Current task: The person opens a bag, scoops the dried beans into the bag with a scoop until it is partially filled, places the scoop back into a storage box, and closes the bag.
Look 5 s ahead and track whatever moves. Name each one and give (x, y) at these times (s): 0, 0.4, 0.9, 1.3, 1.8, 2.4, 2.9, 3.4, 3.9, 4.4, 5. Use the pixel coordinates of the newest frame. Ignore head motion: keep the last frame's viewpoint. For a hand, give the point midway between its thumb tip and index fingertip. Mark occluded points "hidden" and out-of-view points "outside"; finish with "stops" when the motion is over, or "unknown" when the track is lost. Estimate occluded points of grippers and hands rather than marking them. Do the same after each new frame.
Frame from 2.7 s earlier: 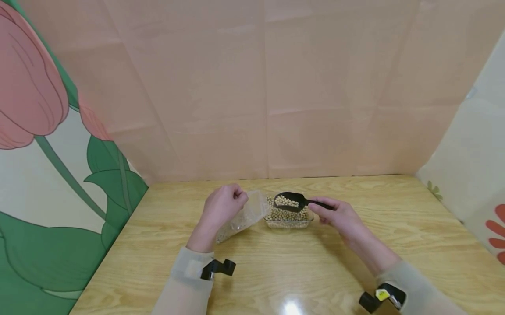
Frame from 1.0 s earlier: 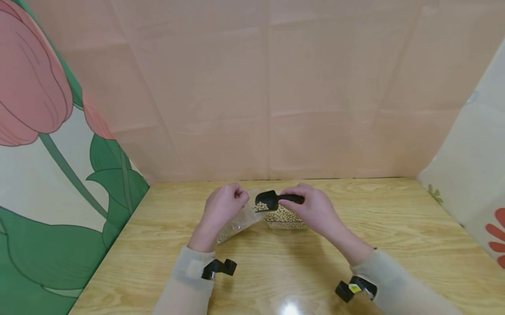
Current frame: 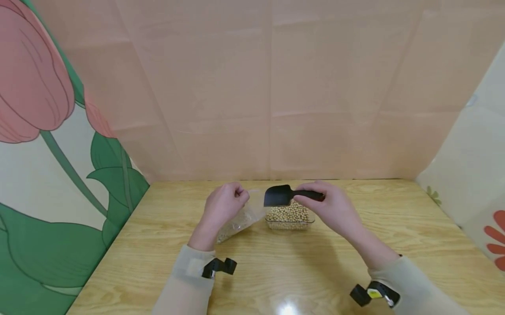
black plastic scoop: (286, 195) (303, 193) (308, 200) (309, 202) (310, 202) (306, 205) (303, 207) (299, 209) (296, 209) (294, 208) (296, 203)
right hand: (304, 195) (322, 193) (326, 198) (326, 201) (326, 202) (320, 204) (317, 205) (311, 208) (309, 208) (310, 206) (314, 203)

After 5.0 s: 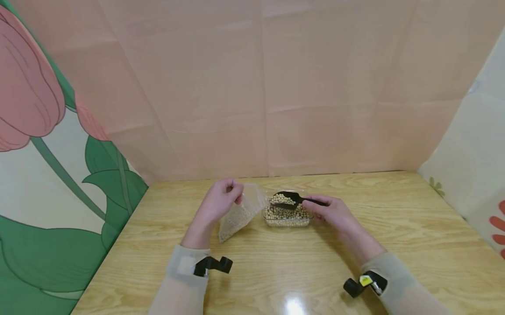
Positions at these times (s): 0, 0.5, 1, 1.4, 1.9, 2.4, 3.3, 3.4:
black plastic scoop: (294, 200) (298, 193) (292, 191) (282, 194) (277, 196) (273, 194) (276, 191) (280, 190)
right hand: (313, 200) (317, 194) (312, 191) (302, 194) (294, 193) (289, 193) (294, 191) (299, 189)

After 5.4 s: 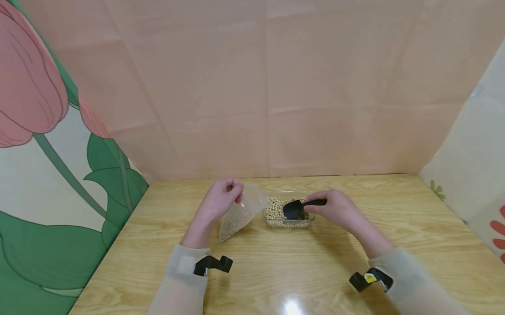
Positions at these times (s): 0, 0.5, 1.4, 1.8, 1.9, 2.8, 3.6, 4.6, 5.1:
black plastic scoop: (299, 208) (295, 209) (293, 208) (293, 207) (293, 207) (295, 193) (277, 194) (267, 192) (268, 190)
right hand: (313, 205) (309, 207) (307, 207) (310, 207) (311, 206) (315, 193) (296, 193) (283, 191) (285, 188)

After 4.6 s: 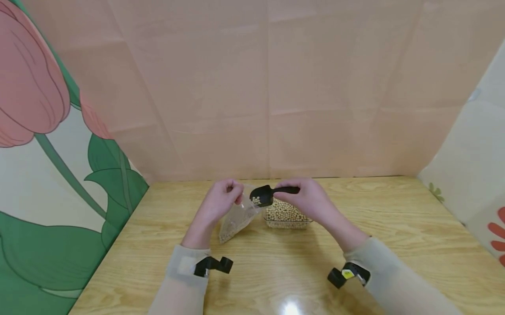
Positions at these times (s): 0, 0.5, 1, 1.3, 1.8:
black plastic scoop: (268, 193) (269, 191) (292, 189) (303, 191) (312, 194)
right hand: (284, 192) (285, 190) (309, 188) (320, 189) (326, 192)

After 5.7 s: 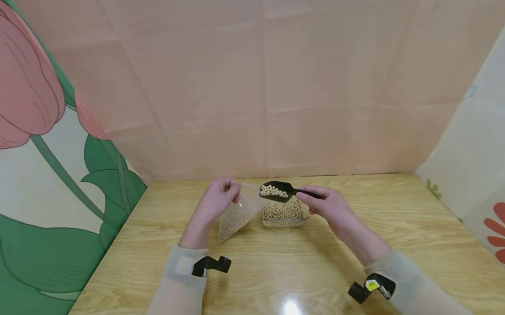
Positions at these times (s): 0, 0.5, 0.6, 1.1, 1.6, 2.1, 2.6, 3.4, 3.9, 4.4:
black plastic scoop: (286, 191) (275, 194) (274, 194) (270, 192) (268, 192) (275, 190) (296, 188) (301, 199) (297, 202) (289, 205)
right hand: (306, 192) (293, 193) (292, 192) (286, 191) (283, 191) (293, 189) (315, 187) (316, 196) (311, 200) (303, 201)

